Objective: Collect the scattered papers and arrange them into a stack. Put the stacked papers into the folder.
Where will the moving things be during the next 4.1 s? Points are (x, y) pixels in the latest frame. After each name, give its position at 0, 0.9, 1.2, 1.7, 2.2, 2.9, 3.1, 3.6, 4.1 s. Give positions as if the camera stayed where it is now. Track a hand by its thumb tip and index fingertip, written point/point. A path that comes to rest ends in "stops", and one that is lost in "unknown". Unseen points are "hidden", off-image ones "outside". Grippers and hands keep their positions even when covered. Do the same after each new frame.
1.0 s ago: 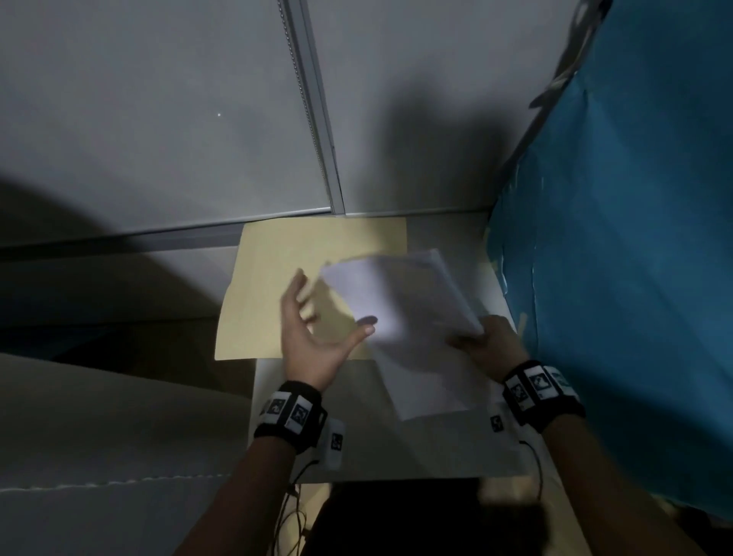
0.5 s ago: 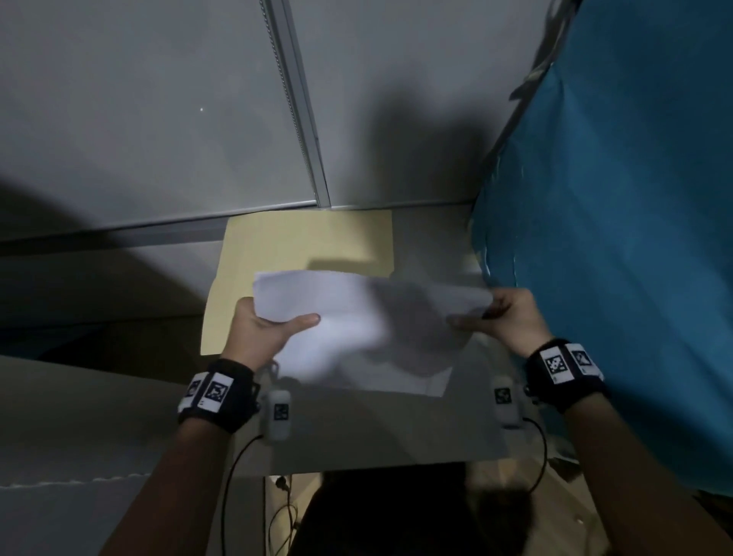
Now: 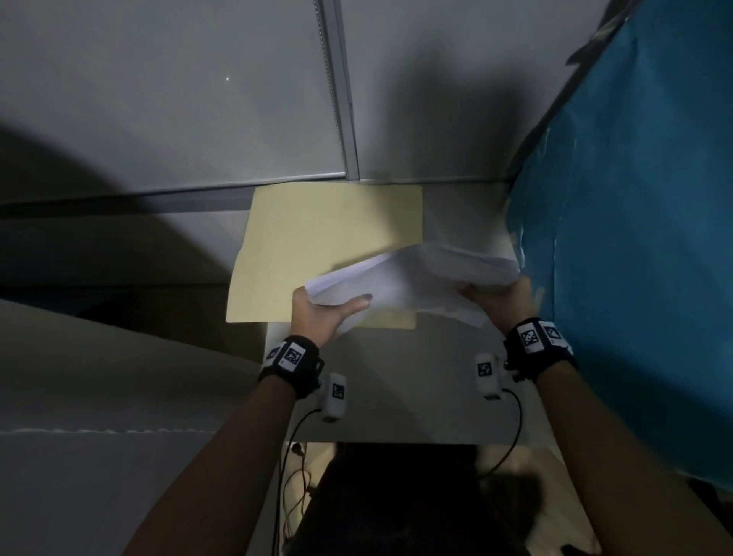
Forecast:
stack of white papers: (410, 284) (413, 269) (417, 235) (405, 250) (464, 238) (483, 291) (473, 310) (443, 313) (445, 313)
yellow manila folder: (329, 252) (329, 252) (329, 252) (329, 252) (333, 257) (409, 321) (402, 320) (392, 319) (401, 316)
left hand: (364, 301)/(338, 289) (371, 287)/(346, 300) (392, 269)/(373, 262) (387, 291)/(368, 280) (369, 323)/(356, 288) (365, 357)/(343, 311) (357, 357)/(337, 309) (353, 364)/(310, 303) (330, 266)/(356, 280)
right hand: (461, 285)/(475, 276) (473, 271)/(477, 252) (432, 264)/(449, 242) (432, 286)/(444, 296) (486, 271)/(495, 264) (503, 313)/(510, 298) (490, 331)/(503, 319) (462, 322)/(486, 309) (473, 329)/(515, 312)

